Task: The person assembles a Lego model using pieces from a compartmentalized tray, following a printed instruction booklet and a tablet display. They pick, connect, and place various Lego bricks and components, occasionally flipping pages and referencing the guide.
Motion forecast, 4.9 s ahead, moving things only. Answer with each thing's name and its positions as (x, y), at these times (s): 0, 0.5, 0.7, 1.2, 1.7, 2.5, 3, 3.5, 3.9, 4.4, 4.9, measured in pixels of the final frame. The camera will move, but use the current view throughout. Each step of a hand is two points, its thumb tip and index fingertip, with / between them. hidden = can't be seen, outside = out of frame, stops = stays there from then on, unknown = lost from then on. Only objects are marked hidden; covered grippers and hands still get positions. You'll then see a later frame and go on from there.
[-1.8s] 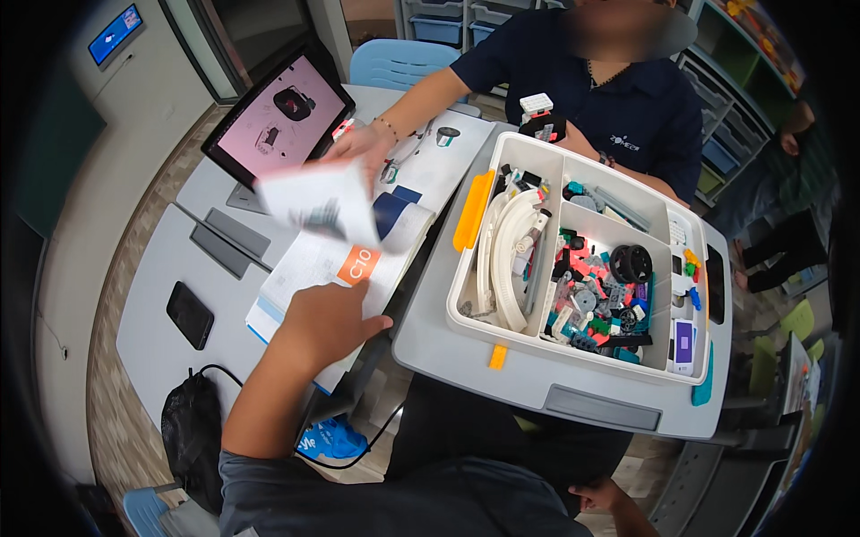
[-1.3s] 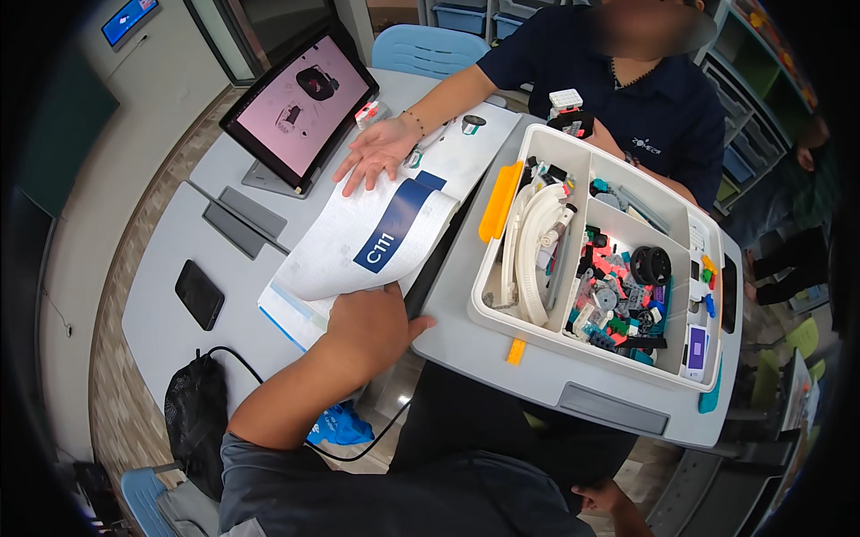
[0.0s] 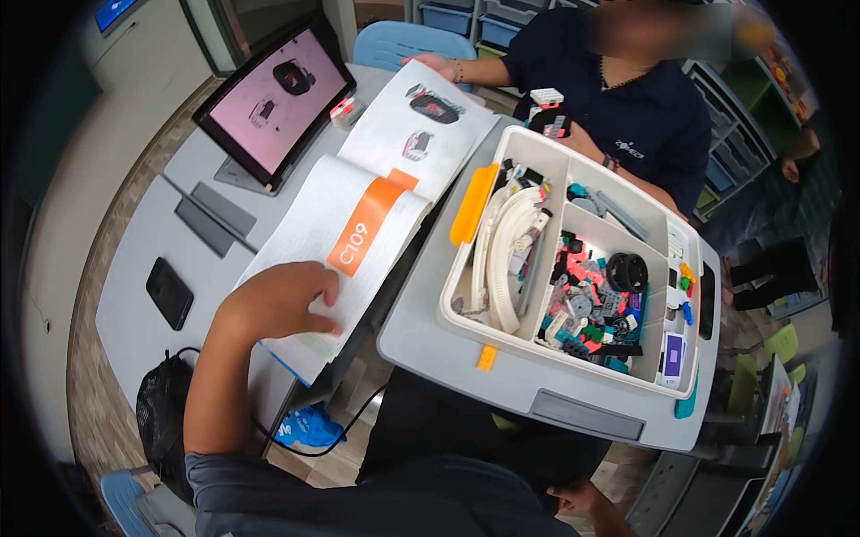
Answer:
instruction booklet: (376, 191) (376, 191) (376, 191) (378, 194) (372, 190) (358, 209) (364, 193) (374, 206) (374, 217) (367, 200) (367, 200)
left hand: (342, 323)/(326, 299) (453, 137)/(453, 113) (417, 133)/(411, 111) (379, 93)/(370, 96) (320, 105)/(326, 100) (263, 273)/(287, 267) (245, 257)/(254, 241) (324, 215)/(317, 169) (258, 269)/(277, 255) (244, 267)/(260, 261) (257, 267)/(262, 264)

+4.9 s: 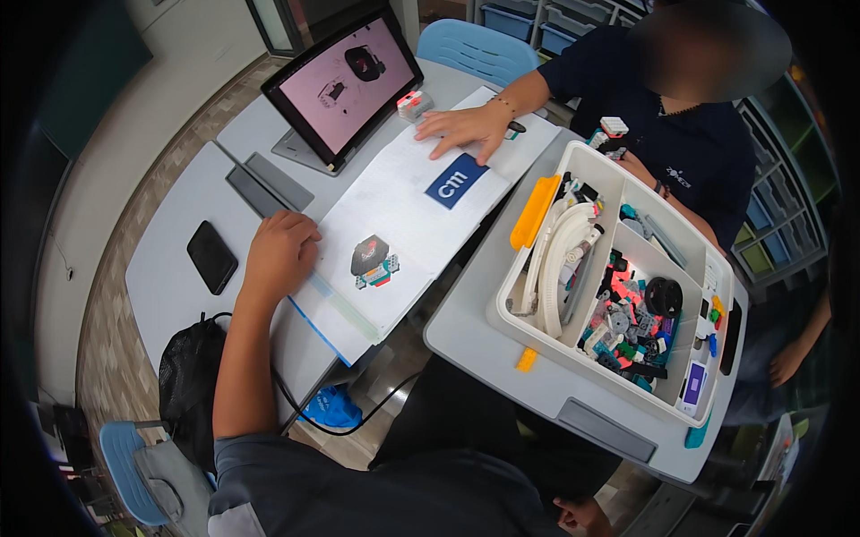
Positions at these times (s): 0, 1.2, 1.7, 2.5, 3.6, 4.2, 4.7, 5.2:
left hand: (306, 244)/(311, 242) (356, 262)/(362, 230) (410, 240)/(409, 212) (446, 242)/(444, 210) (445, 209)/(447, 175) (507, 179)/(483, 168) (413, 117)/(407, 107) (415, 108)/(409, 99)
right hand: (555, 497)/(564, 514) (547, 498)/(554, 518) (544, 503)/(552, 522) (548, 501)/(551, 518) (557, 479)/(557, 502) (637, 492)/(628, 487) (676, 460)/(664, 457) (687, 453)/(675, 451)

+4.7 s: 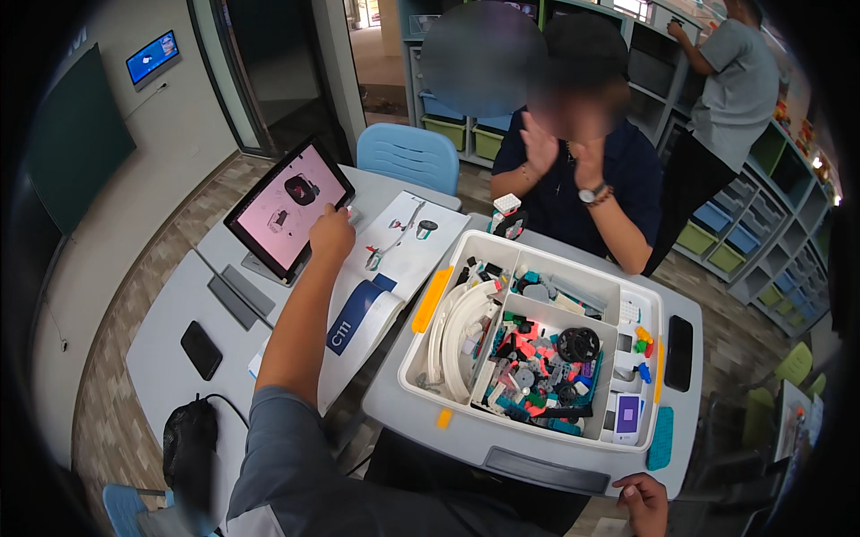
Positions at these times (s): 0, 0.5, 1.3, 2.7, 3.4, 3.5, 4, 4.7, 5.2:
coral, white and clear brick assembly: (351, 213) (355, 213) (560, 456) (359, 335) (334, 351) (328, 351) (344, 354) (411, 372) (286, 290)
stack of white curved pieces: (454, 336) (454, 336) (454, 336) (454, 336) (460, 320) (472, 314) (545, 322) (461, 373) (681, 390)
small gray plate: hidden hidden (543, 449) hidden (324, 350) (317, 353) hidden hidden hidden
left hand: (349, 228)/(344, 219) (349, 220)/(344, 212) (529, 469)/(547, 439) (375, 369)/(360, 329) (363, 381)/(346, 334) (356, 381)/(340, 336) (353, 385)/(370, 349) (450, 397)/(434, 371) (301, 286)/(302, 281)
right hand: (628, 485)/(618, 485) (633, 478)/(622, 478) (534, 478)/(561, 434) (426, 342)/(463, 315) (437, 328)/(482, 289) (448, 323)/(488, 287) (522, 359)/(548, 303) (451, 445)/(476, 366) (657, 426)/(664, 409)

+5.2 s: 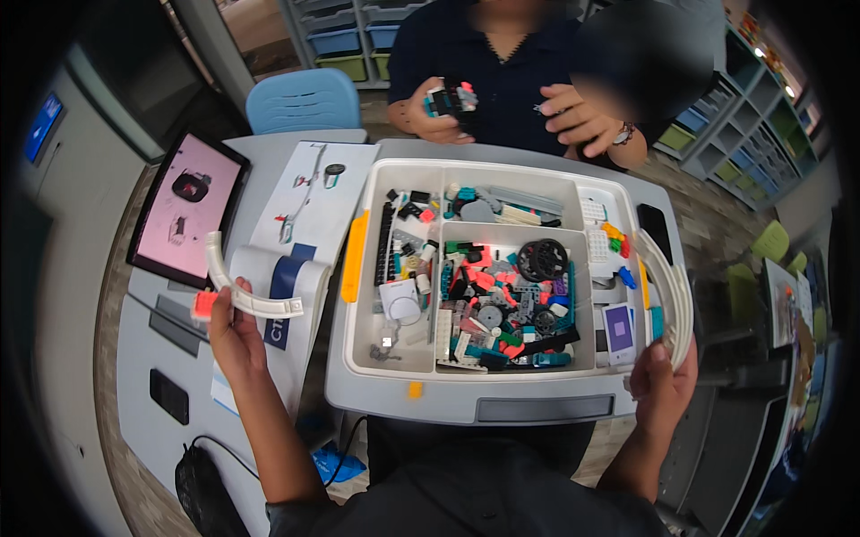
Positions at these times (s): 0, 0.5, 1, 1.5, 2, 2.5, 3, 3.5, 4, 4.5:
coral, white and clear brick assembly: (204, 306) (256, 347) (284, 409) (206, 449) (207, 474) (197, 479) (398, 435) (386, 371) (390, 325) (302, 354)
stack of white curved pieces: (675, 295) (530, 320) (316, 370) (229, 414) (208, 432) (202, 436) (396, 355) (598, 328) (610, 317) (518, 283)
single white curved piece: (235, 295) (248, 301) (251, 309) stops
bunch of long gray beams: (524, 204) (524, 204) (521, 202) (381, 241) (263, 280) (267, 296) stops
left hand: (222, 292)/(223, 284) (294, 342)/(282, 331) (303, 444)/(298, 406) (234, 479)/(218, 448) (239, 499)/(222, 470) (230, 505)/(209, 474) (448, 464)/(432, 423) (410, 382)/(382, 349) (413, 341)/(375, 293) (289, 371)/(308, 328)
right hand: (658, 344)/(660, 320) (534, 386)/(540, 339) (536, 217)/(535, 214) (569, 208)/(573, 190) (282, 301)/(297, 278) (512, 323)/(528, 304) (442, 436)/(442, 392) (608, 392)/(608, 370) (620, 372)/(621, 351) (545, 337)/(544, 309)

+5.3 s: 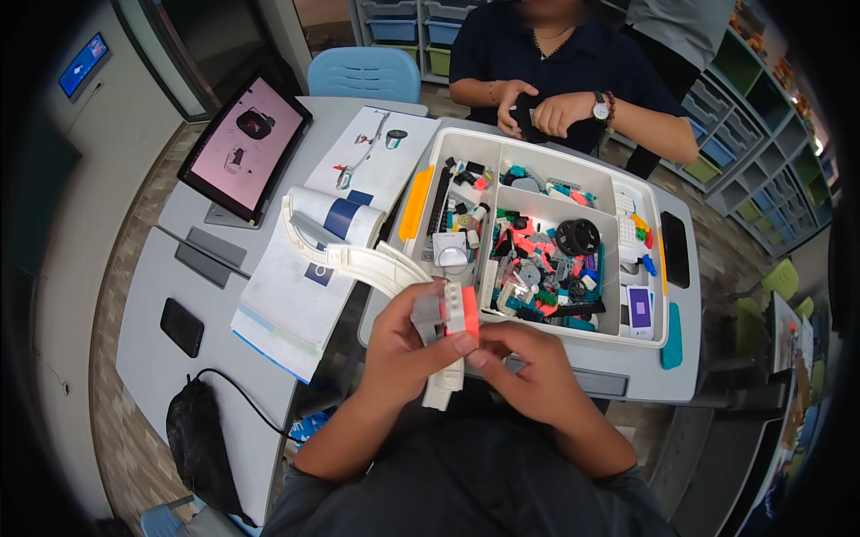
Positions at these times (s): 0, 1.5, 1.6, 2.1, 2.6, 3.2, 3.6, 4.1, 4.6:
coral, white and clear brick assembly: (449, 315) (563, 318) (557, 320) (542, 304) (537, 299) (549, 291) (564, 296) (526, 303) (526, 300)
stack of white curved pieces: (403, 279) (453, 278) (467, 278) (476, 258) (468, 260) (455, 249) (469, 274) (474, 273) (478, 264)
small gray plate: hidden (551, 316) (544, 316) (530, 295) (523, 291) (493, 269) (484, 268) (499, 290) (502, 283)
left hand: (465, 339)/(454, 289) (499, 345)/(503, 299) (515, 341)/(521, 301) (530, 320)/(522, 303) (526, 313)/(518, 301) (501, 283)/(502, 272) (483, 266)/(499, 267) (517, 305)/(514, 296) (516, 299)/(522, 287)
right hand: (474, 360)/(473, 328) (579, 329)/(571, 282) (568, 333)/(566, 284) (539, 332)/(544, 290) (530, 326)/(535, 288) (552, 313)/(559, 277) (567, 303)/(562, 262) (520, 328)/(534, 276) (518, 329)/(537, 281)

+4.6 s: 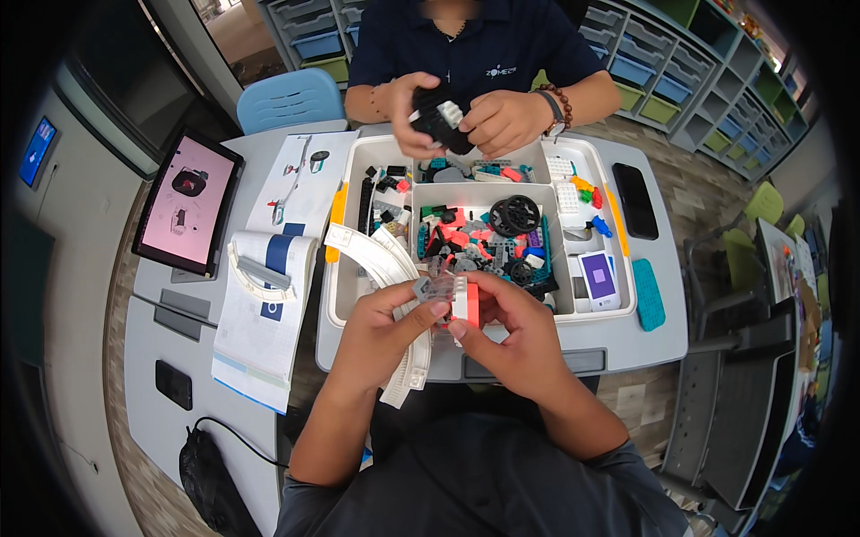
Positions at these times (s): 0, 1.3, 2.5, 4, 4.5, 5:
coral, white and clear brick assembly: (454, 301) (553, 269) (667, 281) hidden (684, 320) (676, 327)
stack of white curved pieces: (395, 275) (342, 308) (332, 340) (368, 347) (382, 335) (397, 327)
small gray plate: (425, 289) (340, 291) (322, 323) (363, 334) (370, 330) (384, 316)
black rounded plate model with teal and white bricks: (442, 119) (442, 119) (650, 246) (660, 283) stops
left hand: (441, 303)/(450, 287) (315, 275)/(341, 283) (300, 304)/(323, 311) (346, 313)/(362, 320) (355, 311)/(370, 321) (366, 300)/(385, 311)
right hand: (451, 332)/(463, 278) (552, 270)/(549, 234) (678, 238)/(659, 235) (651, 311)/(669, 291) (670, 309)/(682, 293) (702, 306)/(691, 291)

